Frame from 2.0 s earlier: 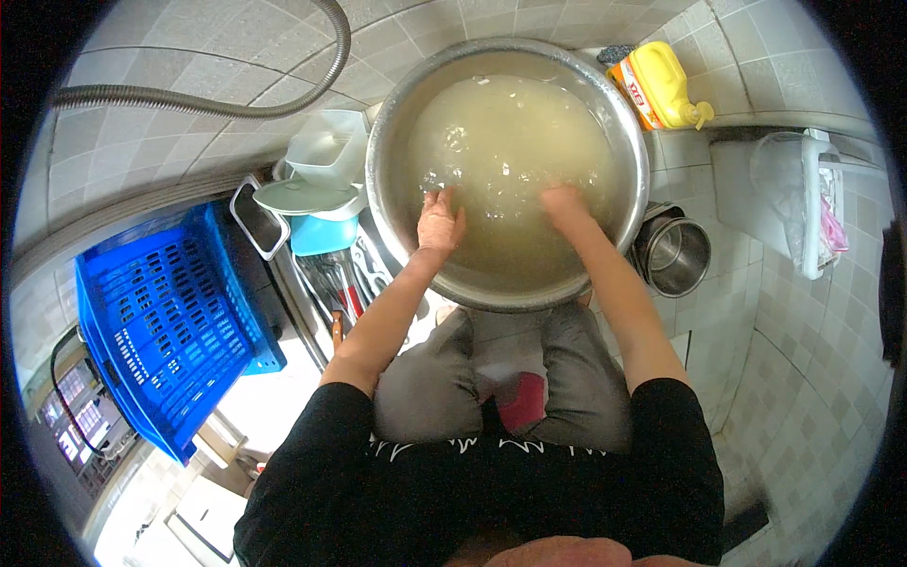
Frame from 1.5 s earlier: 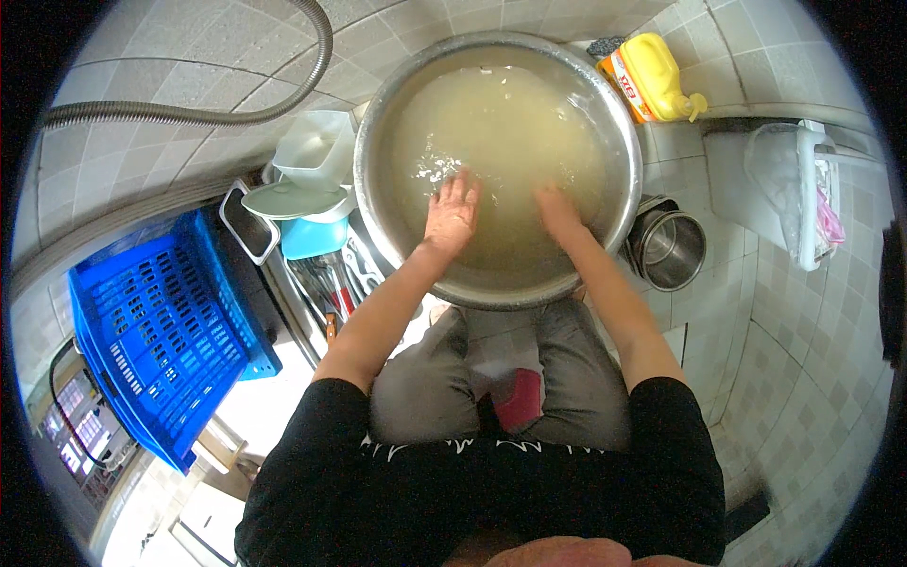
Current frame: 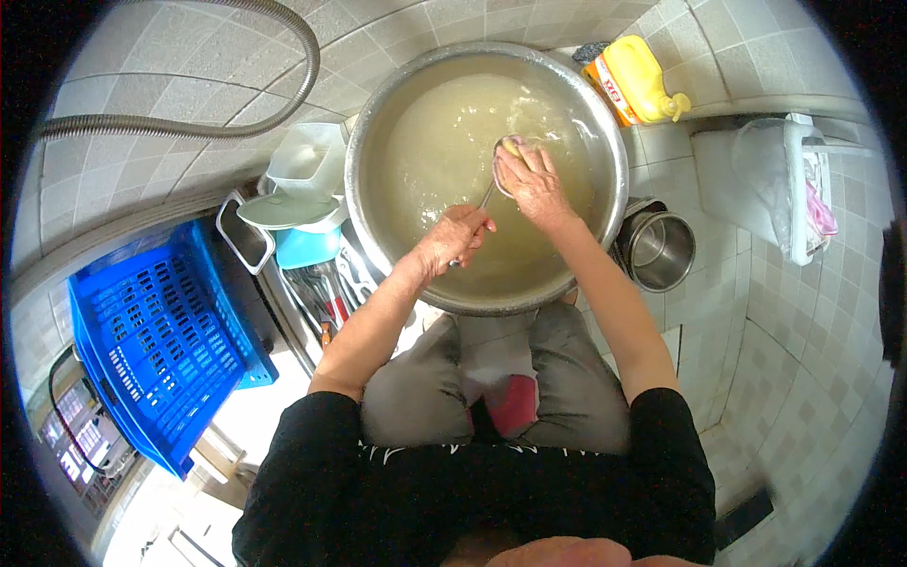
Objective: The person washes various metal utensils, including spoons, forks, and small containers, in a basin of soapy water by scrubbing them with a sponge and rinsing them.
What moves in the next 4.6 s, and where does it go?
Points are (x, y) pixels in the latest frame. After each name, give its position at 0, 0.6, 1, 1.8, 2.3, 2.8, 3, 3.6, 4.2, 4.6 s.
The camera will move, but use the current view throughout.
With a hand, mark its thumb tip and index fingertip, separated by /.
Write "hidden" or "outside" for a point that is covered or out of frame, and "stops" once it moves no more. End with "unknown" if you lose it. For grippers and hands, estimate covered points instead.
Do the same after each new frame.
long-handled metal spoon: (488, 191) (495, 150) (475, 152) (484, 159) (487, 165) (485, 161) (483, 160) (493, 167) (462, 165) (470, 193)
yellow and pink scrubbing sponge: (507, 156) (487, 183) (524, 146) (510, 155) (514, 157) (559, 134) (549, 170) (543, 119) (551, 153) (493, 190)
left hand: (481, 215)/(485, 230) (465, 209)/(457, 211) (456, 199)/(452, 200) (471, 201)/(467, 192) (471, 207)/(466, 201) (470, 207)/(467, 207) (470, 206)/(469, 206) (473, 215)/(470, 217) (456, 202)/(471, 211) (462, 212)/(473, 207)
right hand: (521, 169)/(514, 154) (500, 197)/(485, 174) (531, 162)/(528, 143) (505, 142)/(504, 141) (504, 150)/(504, 150) (550, 134)/(557, 137) (538, 167)/(547, 167) (544, 132)/(541, 117) (551, 165)/(552, 155) (507, 197)/(493, 181)

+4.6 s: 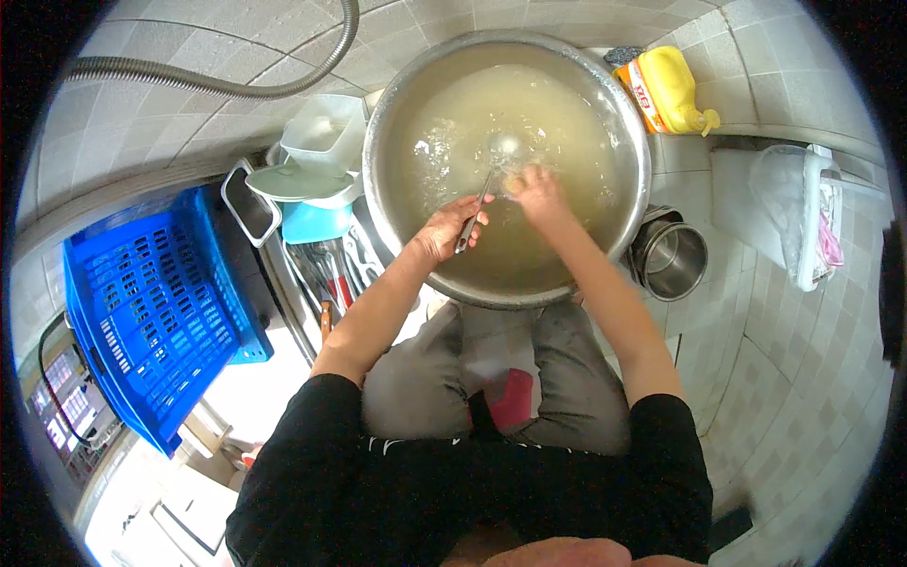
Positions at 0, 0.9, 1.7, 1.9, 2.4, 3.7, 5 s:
long-handled metal spoon: (488, 184) (393, 225) (338, 257) hidden hidden hidden hidden
yellow and pink scrubbing sponge: (510, 184) (529, 203) (522, 216) (546, 209) (595, 217) (558, 207) (553, 180)
left hand: (478, 203)/(489, 199) (384, 274)/(382, 261) (347, 281)/(343, 276) (364, 269)/(346, 249) (472, 149)/(461, 110) (472, 205)/(466, 196) (491, 220)/(485, 213)
right hand: (524, 192)/(511, 175) (552, 209)/(532, 184) (539, 218)/(521, 198) (557, 212)/(541, 195) (600, 218)/(602, 209) (561, 214)/(561, 208) (545, 185)/(546, 179)

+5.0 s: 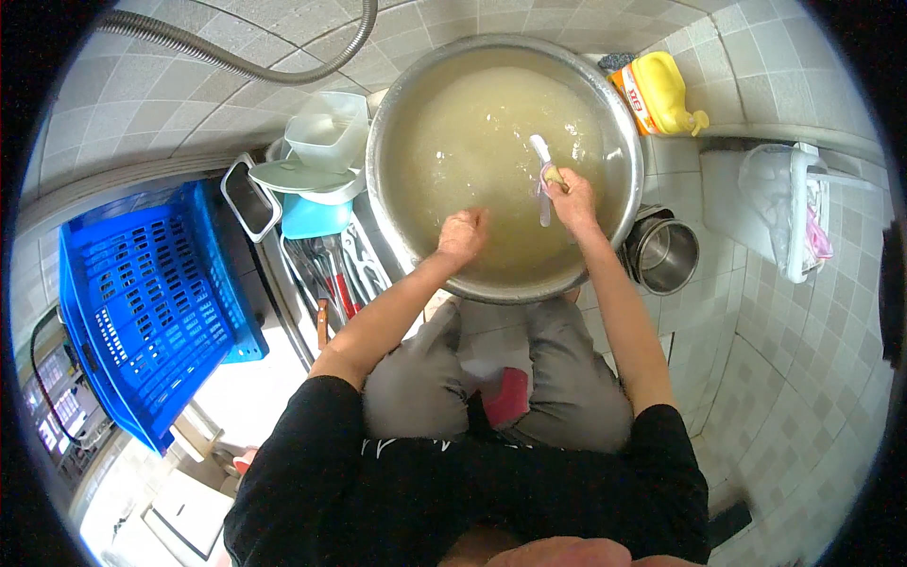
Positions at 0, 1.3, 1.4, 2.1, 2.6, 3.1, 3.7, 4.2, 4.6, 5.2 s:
yellow and pink scrubbing sponge: (550, 180) (514, 202) (510, 202) (499, 212) (557, 207) (539, 206) (515, 205) (581, 170) (541, 190) (545, 203)
bunch of metal forks: hidden (486, 182) (522, 180) (476, 166) (480, 150) (474, 159) (466, 173) (512, 213) (501, 205) (491, 180)
left hand: (489, 218)/(483, 212) (481, 203)/(489, 222) (497, 213)/(502, 234) (485, 192)/(498, 193) (461, 181)/(462, 166) (456, 195)/(448, 188) (471, 199)/(477, 213) (498, 237)/(500, 250) (499, 232)/(504, 242) (462, 202)/(461, 193)
right hand: (542, 185)/(542, 180) (522, 195)/(512, 201) (514, 198)/(506, 203) (501, 206)/(499, 206) (548, 205)/(553, 201) (550, 233)/(554, 231) (528, 194)/(516, 201) (570, 163)/(575, 167) (544, 175)/(538, 181) (548, 189)/(549, 192)

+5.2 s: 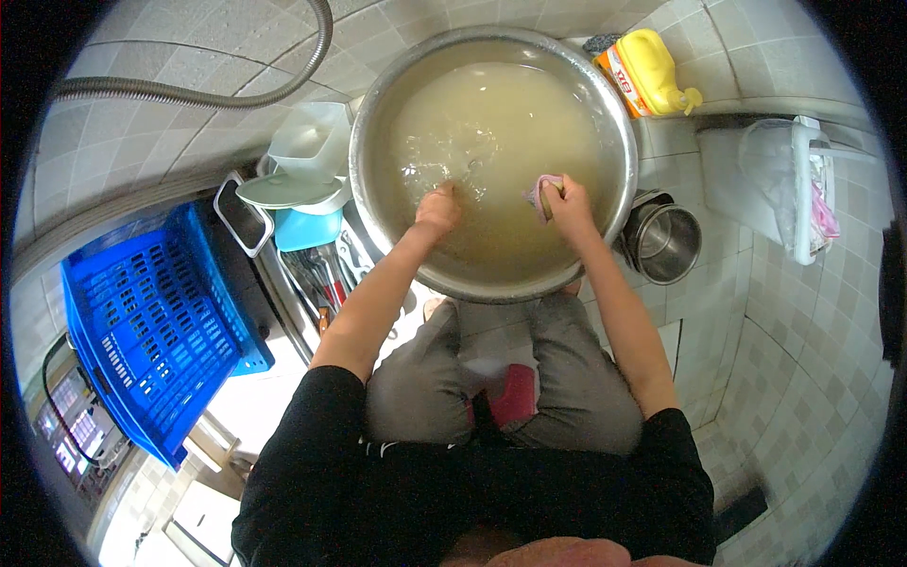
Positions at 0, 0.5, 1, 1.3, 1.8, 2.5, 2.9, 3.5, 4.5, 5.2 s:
yellow and pink scrubbing sponge: (546, 197) (543, 204) (530, 216) (511, 217) (523, 222) (556, 204) (559, 177) (529, 187) (554, 181) (579, 164)
bunch of metal forks: (486, 178) (474, 157) (539, 145) (670, 211) (675, 221) (673, 231) stops
pair of metal forks: hidden hidden hidden hidden hidden hidden hidden (482, 174) (538, 202) (538, 160)
left hand: (462, 200)/(461, 191) (455, 161)/(457, 155) (552, 155)/(557, 156) (673, 235)/(673, 234) (659, 229)/(661, 223) (574, 178)/(574, 146) (477, 197)/(446, 173) (491, 193)/(493, 198) (521, 216)/(511, 242) (524, 194)/(531, 206)
right hand: (548, 183)/(549, 186) (542, 190)/(544, 188) (530, 202)/(530, 204) (521, 220)/(524, 224) (525, 214)/(524, 216) (559, 196)/(561, 188) (562, 174)/(564, 163) (546, 174)/(534, 175) (552, 161)/(562, 160) (596, 150)/(579, 147)

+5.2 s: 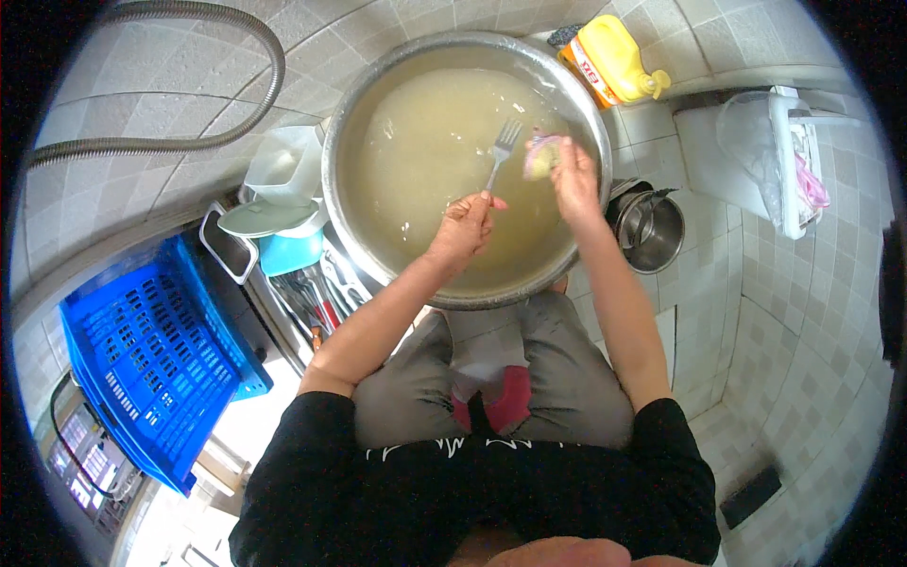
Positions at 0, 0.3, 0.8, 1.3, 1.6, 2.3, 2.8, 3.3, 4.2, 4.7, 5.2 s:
yellow and pink scrubbing sponge: (541, 157) (532, 158) (514, 182) (521, 179) (526, 177) (481, 202) (460, 214) (497, 169) (487, 203) (482, 220) (524, 212)
pair of metal forks: (497, 160) (501, 198) (478, 215) (460, 229) (427, 197) (431, 187) (432, 157) (505, 177) (539, 190) (645, 223) (655, 208)
left hand: (488, 196)/(497, 208) (481, 212)/(491, 230) (437, 225)/(432, 212) (434, 238)/(426, 232) (435, 200)/(432, 212) (422, 174)/(416, 187) (432, 147)/(442, 150) (492, 194)/(495, 194) (556, 204)/(565, 200) (650, 237)/(661, 234) (641, 248)/(648, 210)
right hand: (557, 141)/(540, 140) (519, 145)/(532, 134) (519, 194)/(517, 183) (519, 200)/(520, 198) (535, 171)/(539, 168) (484, 208)/(489, 201) (466, 210)/(481, 214) (515, 173)/(511, 172) (505, 196)/(497, 196) (489, 216)/(484, 219) (539, 202)/(532, 203)

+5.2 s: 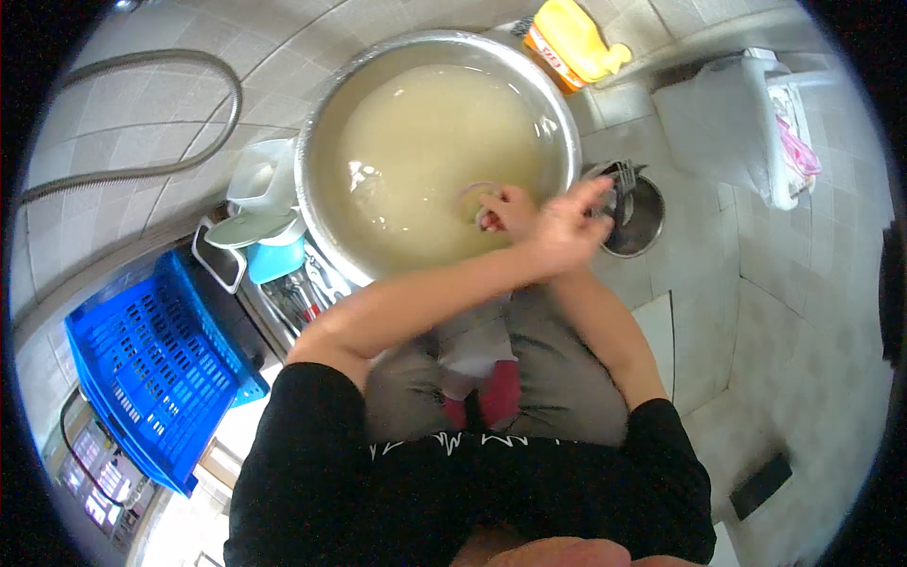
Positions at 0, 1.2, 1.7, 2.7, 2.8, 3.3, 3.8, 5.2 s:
yellow and pink scrubbing sponge: (480, 204) (423, 198) (464, 177) (497, 174) hidden hidden hidden (444, 201)
metal forks: hidden hidden (386, 189) (432, 178) hidden hidden hidden (347, 189)
left hand: (601, 226)/(605, 185) (413, 209)/(417, 216) (393, 205)/(401, 210) (407, 213)/(415, 186) (410, 217)/(419, 193) (394, 214)/(388, 202) (392, 214)/(390, 212) (351, 210)/(356, 221)
right hand: (494, 192)/(489, 194) (431, 208)/(422, 202) (474, 190)/(475, 174) (500, 185)/(502, 179) (493, 207)/(491, 202) (482, 219)/(486, 221) (471, 224)/(476, 225) (452, 207)/(451, 197)

